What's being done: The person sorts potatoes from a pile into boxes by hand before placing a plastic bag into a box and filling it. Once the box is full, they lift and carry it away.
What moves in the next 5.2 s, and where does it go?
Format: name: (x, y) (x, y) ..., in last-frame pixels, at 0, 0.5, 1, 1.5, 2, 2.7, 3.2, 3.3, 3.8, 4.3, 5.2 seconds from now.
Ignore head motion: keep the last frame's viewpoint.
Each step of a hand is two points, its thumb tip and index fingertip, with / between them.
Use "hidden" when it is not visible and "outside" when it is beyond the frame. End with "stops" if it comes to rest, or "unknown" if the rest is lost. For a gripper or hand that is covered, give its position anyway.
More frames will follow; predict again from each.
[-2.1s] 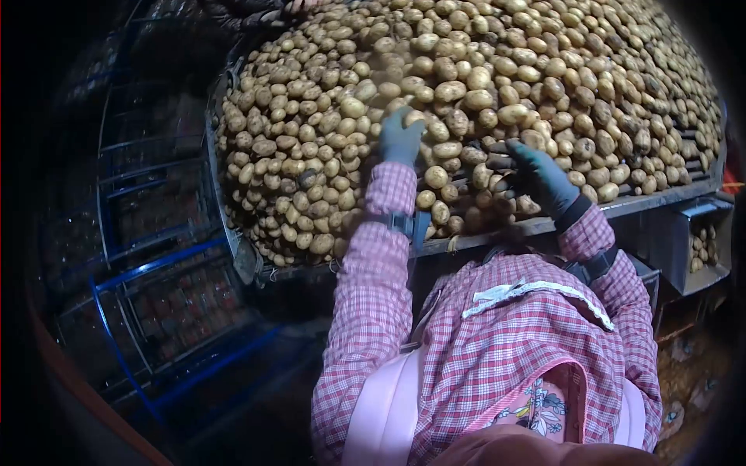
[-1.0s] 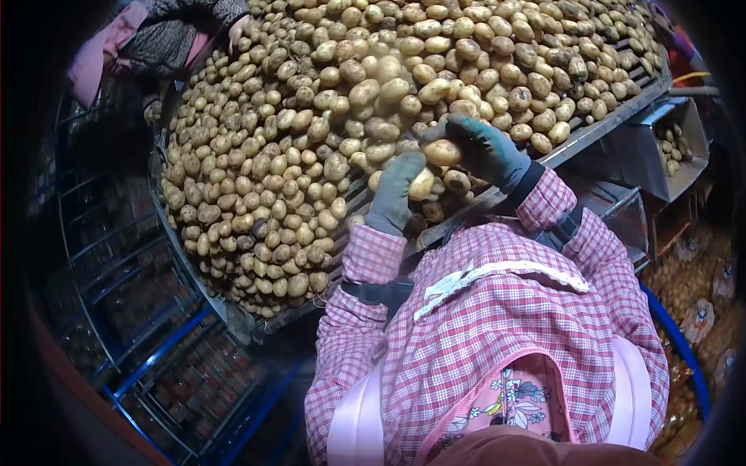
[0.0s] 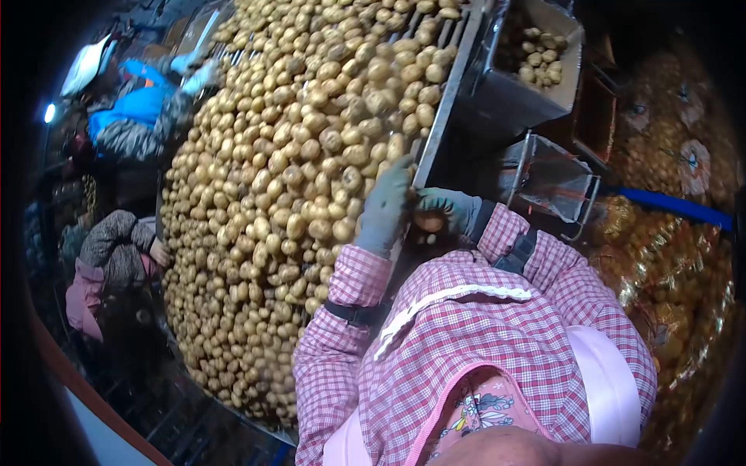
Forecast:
long tan potato: hidden hidden hidden (322, 283) (324, 285) (328, 300) (388, 257) (401, 247) (620, 121) hidden hidden
blemished tan potato: hidden hidden hidden hidden (269, 285) (273, 311) (368, 259) (400, 227) (629, 112) hidden hidden
left hand: (403, 170)/(411, 160) (390, 220)/(393, 210) (264, 259)/(250, 252) (268, 292)/(267, 286) (261, 286)/(260, 278) (267, 312)/(267, 303) (351, 244)/(341, 220) (372, 229)/(370, 202) (392, 205)/(400, 189) (285, 322)/(275, 322) (276, 327)/(265, 327)
right hand: (417, 209)/(404, 216) (556, 45)/(546, 36) (298, 249)/(300, 250) (298, 270)/(302, 278) (299, 270)/(304, 281) (302, 284)/(309, 298) (351, 232)/(341, 249) (400, 199)/(382, 218) (644, 104)/(639, 101) (373, 196)/(368, 207) (304, 284)/(306, 285)

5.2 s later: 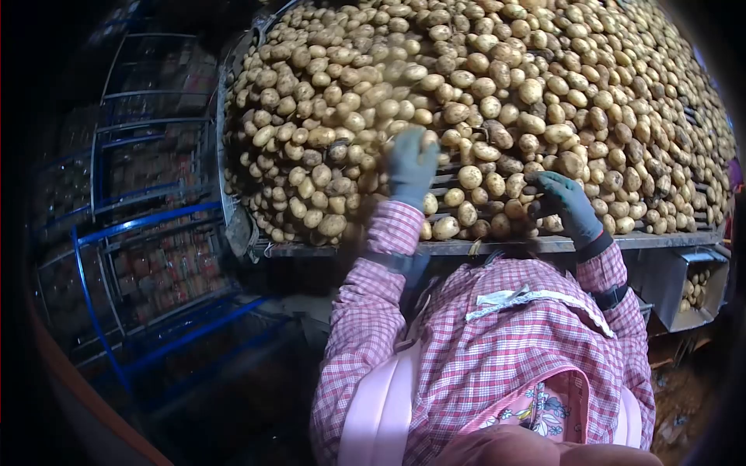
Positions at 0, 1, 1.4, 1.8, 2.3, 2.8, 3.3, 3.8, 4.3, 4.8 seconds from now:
oval brown potato: hidden hidden hidden hidden (520, 164) (442, 182) (464, 219) (524, 232) (592, 272) (606, 288)
oval tan potato: hidden hidden hidden hidden hidden (373, 120) (441, 199) (507, 202) (588, 241) (603, 259)
left hand: (434, 147)/(422, 131) (413, 146)/(403, 128) (397, 139)/(382, 125) (463, 162)/(456, 142) (383, 124)/(365, 110) (383, 125)/(374, 100) (427, 176)/(438, 177) (403, 178)/(400, 160) (398, 182)/(398, 155) (441, 198)/(428, 166)
right hand: (546, 179)/(531, 176) (525, 175)/(512, 174) (501, 145)/(495, 139) (462, 139)/(451, 141) (505, 150)/(502, 152) (427, 176)/(421, 170) (448, 185)/(439, 201) (516, 200)/(502, 211) (601, 235)/(580, 241) (615, 251)/(597, 258)

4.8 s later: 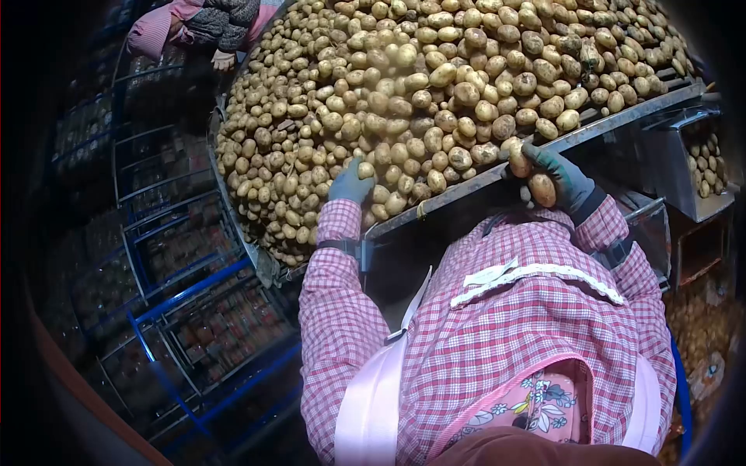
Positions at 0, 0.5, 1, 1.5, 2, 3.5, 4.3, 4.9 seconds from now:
oval brown potato: (542, 190) (593, 206) (634, 272) (679, 294) hidden hidden hidden hidden
oval tan potato: (520, 161) (583, 170) (645, 247) (694, 284) hidden hidden hidden hidden
pale yellow potato: hidden (469, 99) (706, 157) hidden hidden hidden hidden hidden
small yellow potato: (366, 171) (470, 128) (697, 168) hidden hidden hidden hidden hidden
oval tan potato: hidden hidden hidden hidden hidden hidden (480, 94) (536, 141)
spotted brown potato: hidden hidden hidden hidden hidden hidden (427, 61) (521, 106)
left hand: (374, 180)/(357, 160) (460, 102)/(486, 90) (704, 155)/(702, 157) (584, 84)/(583, 81) (392, 115)/(400, 113) (390, 65)/(381, 50) (431, 55)/(429, 49) (478, 74)/(488, 61)
right hand: (527, 145)/(513, 163) (596, 163)/(572, 168) (657, 251)/(639, 238) (700, 292)/(694, 281) (598, 79)/(591, 78) (463, 56)/(474, 59) (460, 73)/(459, 74) (531, 109)/(516, 86)

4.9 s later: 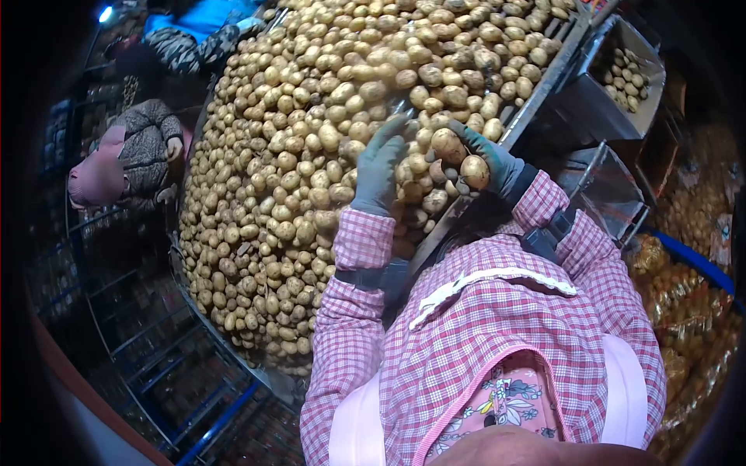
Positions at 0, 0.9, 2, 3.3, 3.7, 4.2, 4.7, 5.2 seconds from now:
small round potato: hidden hidden hidden hidden (285, 160) (390, 176) (422, 189) (580, 227)
left hand: (398, 136)/(402, 118) (338, 160)/(331, 152) (315, 147)/(329, 129) (420, 166)/(420, 159) (288, 163)/(275, 158) (293, 161)/(295, 153) (318, 189)/(310, 176) (496, 190)/(497, 162)
right hand: (457, 145)/(435, 128) (616, 74)/(603, 64) (372, 128)/(365, 142) (603, 86)/(591, 80) (447, 113)/(437, 118) (376, 156)/(375, 170) (408, 179)/(398, 182) (586, 204)/(568, 208)

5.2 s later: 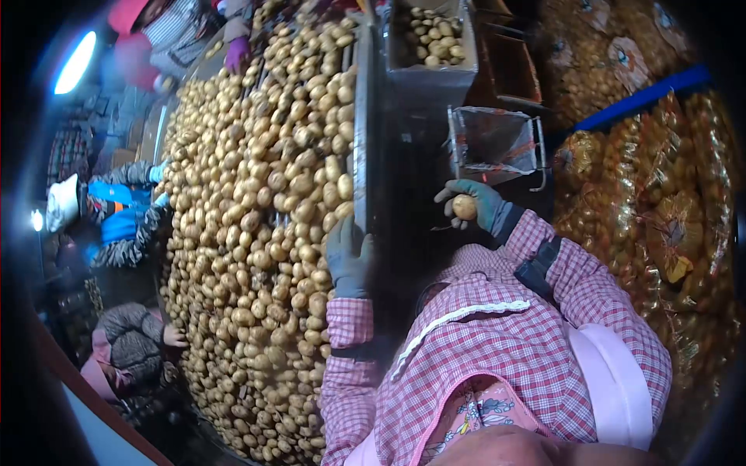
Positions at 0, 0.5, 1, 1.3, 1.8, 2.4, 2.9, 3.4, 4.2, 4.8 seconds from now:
small round potato: (465, 206) (605, 183) (622, 167) (600, 116) (548, 59) hidden hidden hidden hidden hidden
left hand: (367, 238)/(349, 217) (391, 220)/(350, 199) (387, 214)/(340, 204) (382, 210)/(336, 208) (375, 205)/(329, 218) (485, 157)/(468, 163) (470, 89)/(451, 94) (490, 57)/(465, 47) (469, 69)/(448, 62) (470, 65)/(448, 59)
right hand: (453, 183)/(442, 201) (612, 170)/(595, 169) (631, 157)/(614, 154) (602, 104)/(590, 106) (543, 47)/(537, 48) (509, 43)/(507, 47) (525, 31)/(522, 38) (509, 16)/(508, 23) (523, 1)/(525, 11) outside/(523, 0)

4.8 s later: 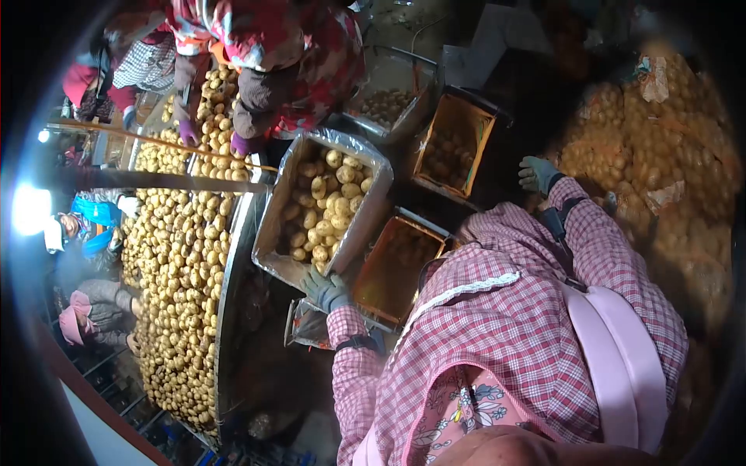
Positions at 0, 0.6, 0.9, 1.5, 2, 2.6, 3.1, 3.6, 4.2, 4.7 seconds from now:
left hand: (334, 275)/(311, 265) (383, 218)/(342, 223) (384, 214)/(341, 222) unknown
right hand: (525, 156)/(521, 165) (471, 92)/(468, 102) (427, 116)/(429, 127) (449, 108)/(448, 122) (366, 160)/(366, 161) (341, 161)/(345, 167) (349, 143)/(348, 145) (325, 144)/(322, 145) (351, 150)/(359, 144) (366, 135)/(365, 134)

